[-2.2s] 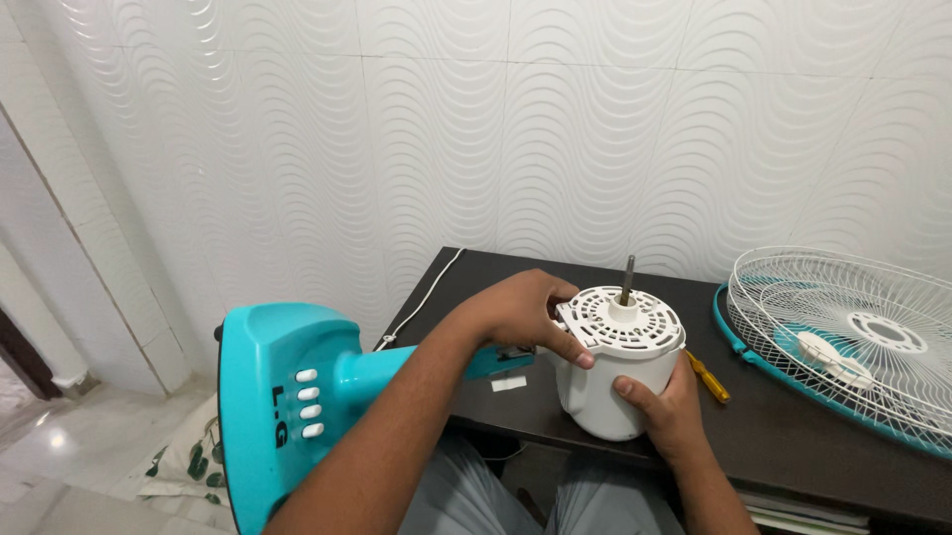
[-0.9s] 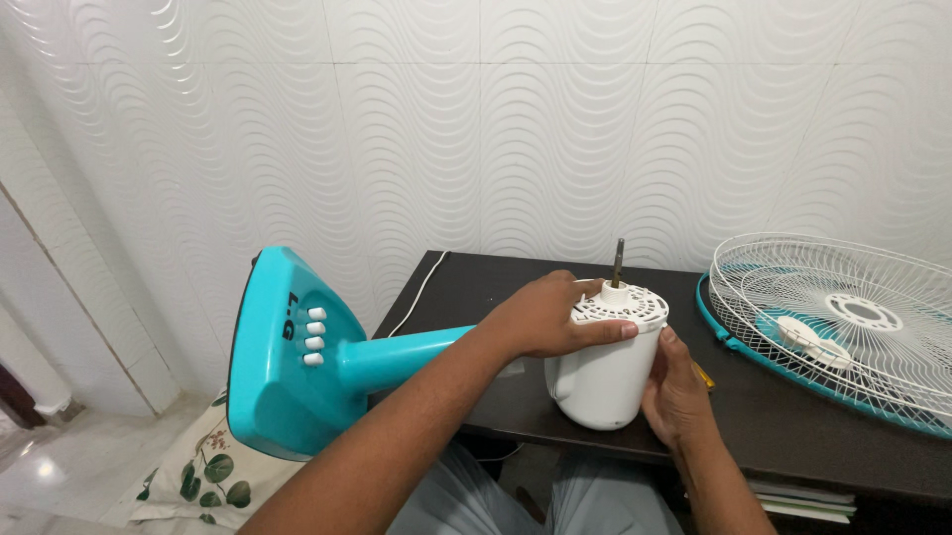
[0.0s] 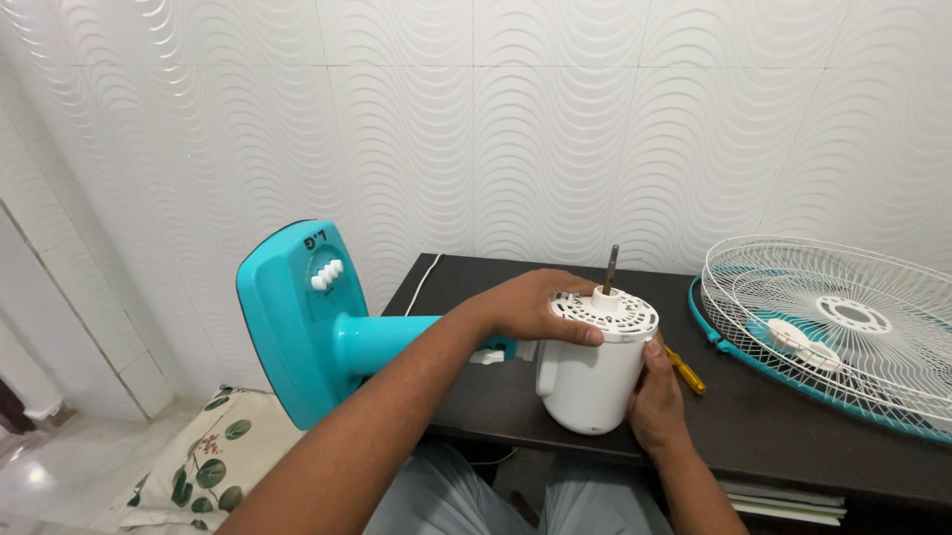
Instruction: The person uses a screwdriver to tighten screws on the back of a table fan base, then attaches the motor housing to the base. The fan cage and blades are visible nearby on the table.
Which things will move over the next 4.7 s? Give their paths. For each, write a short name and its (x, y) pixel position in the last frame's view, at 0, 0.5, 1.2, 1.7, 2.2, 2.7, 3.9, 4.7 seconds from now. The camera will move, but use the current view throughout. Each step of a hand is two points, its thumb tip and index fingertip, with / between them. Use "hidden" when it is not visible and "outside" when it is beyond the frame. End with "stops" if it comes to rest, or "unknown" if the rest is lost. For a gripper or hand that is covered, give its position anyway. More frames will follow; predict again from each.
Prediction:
teal table fan body with white motor housing: (591, 357) (584, 365) (581, 361) (580, 363) (574, 364) (571, 370) (586, 353) (566, 356)
left hand: (601, 347)/(595, 299) (638, 361)/(596, 292) (622, 347)/(604, 289) (619, 349)/(601, 293) (620, 357)/(600, 294) (602, 370)/(594, 299) (589, 299)/(599, 299) (561, 310)/(576, 289)
right hand: (656, 337)/(622, 312) (651, 347)/(617, 324) (644, 340)/(616, 312) (635, 338)/(610, 312) (632, 343)/(613, 314) (573, 391)/(601, 317) (582, 384)/(655, 316) (543, 396)/(603, 329)

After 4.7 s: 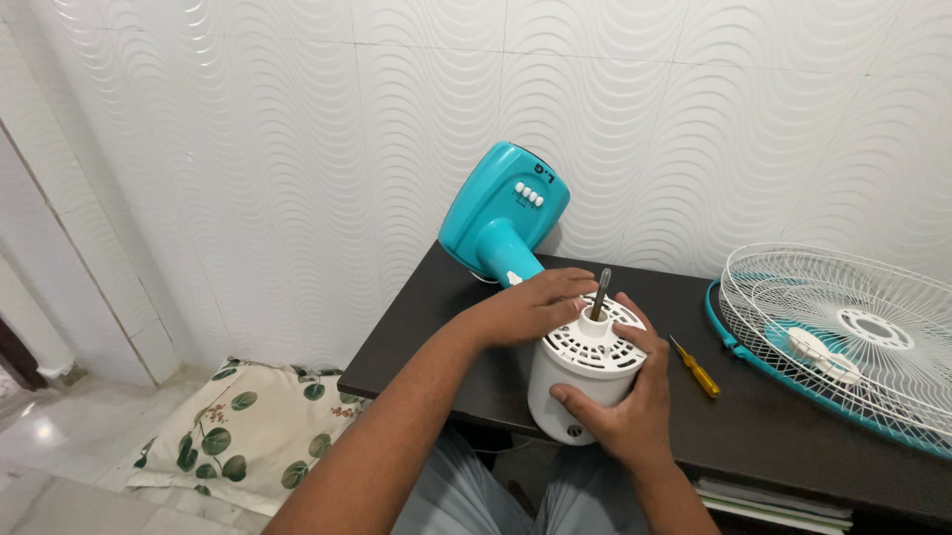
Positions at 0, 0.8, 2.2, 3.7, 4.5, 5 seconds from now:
teal table fan body with white motor housing: (580, 354) (577, 353) (570, 348) (526, 333) (505, 326) (507, 326)
left hand: (578, 308)/(594, 287) (550, 323)/(568, 309) (577, 370)/(551, 334) (561, 348)/(496, 288) (526, 328)/(479, 270) (527, 332)/(465, 277)
right hand: (556, 391)/(621, 329) (557, 384)/(623, 313) (576, 383)/(658, 316) (542, 414)/(562, 364) (534, 353)/(542, 296) (538, 363)/(561, 304)

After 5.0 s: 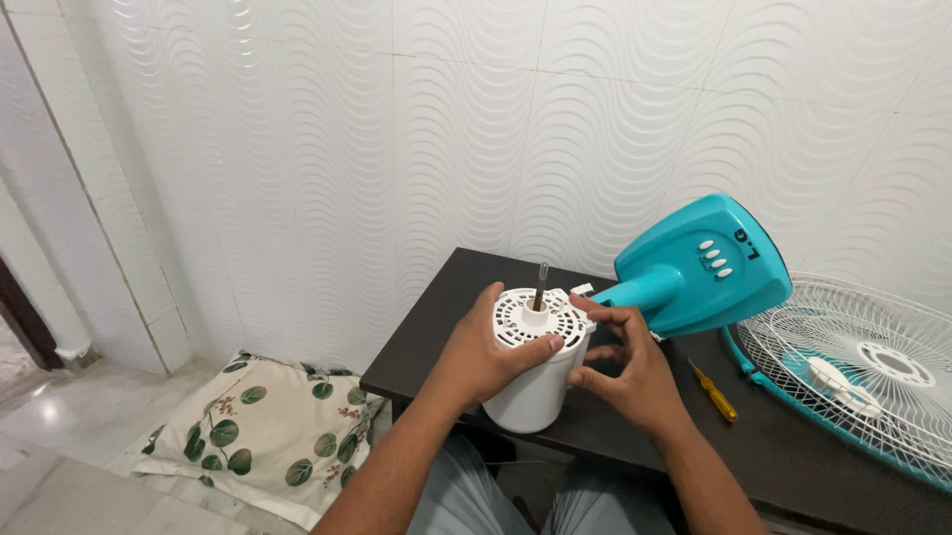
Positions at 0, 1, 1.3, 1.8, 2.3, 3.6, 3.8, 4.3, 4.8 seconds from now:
teal table fan body with white motor housing: (535, 336) (560, 345) (569, 346) (580, 350) (586, 354) (587, 351) (587, 351) (586, 349) (580, 347)
left hand: (558, 343)/(494, 285) (603, 365)/(499, 307) (601, 379)/(513, 307) (581, 391)/(554, 302) (579, 327)/(567, 300) (619, 355)/(570, 297) (622, 358)/(571, 301) (621, 358)/(546, 306) (624, 360)/(548, 297)
right hand: (565, 375)/(590, 317) (542, 371)/(614, 313) (546, 381)/(612, 304) (584, 399)/(613, 305) (589, 397)/(621, 306) (575, 390)/(607, 330) (575, 388)/(608, 332) (579, 387)/(608, 337) (560, 414)/(603, 350)

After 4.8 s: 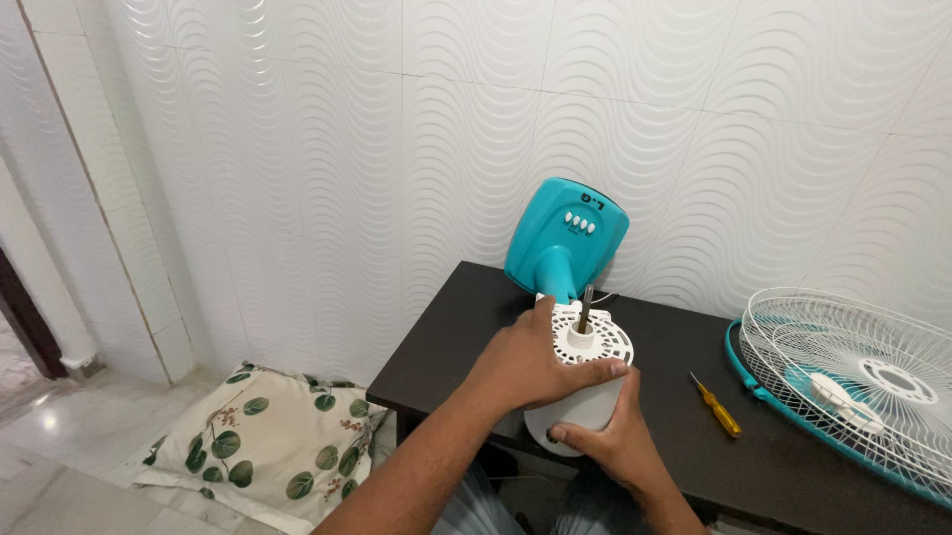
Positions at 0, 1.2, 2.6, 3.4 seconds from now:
teal table fan body with white motor housing: (582, 358) (606, 356) (632, 361) (640, 363)
left hand: (626, 371)/(551, 309) (573, 390)/(567, 348) (606, 390)/(576, 325) (584, 411)/(584, 331)
right hand: (561, 424)/(604, 362) (576, 417)/(661, 357) (605, 409)/(681, 356) (620, 412)/(687, 362)

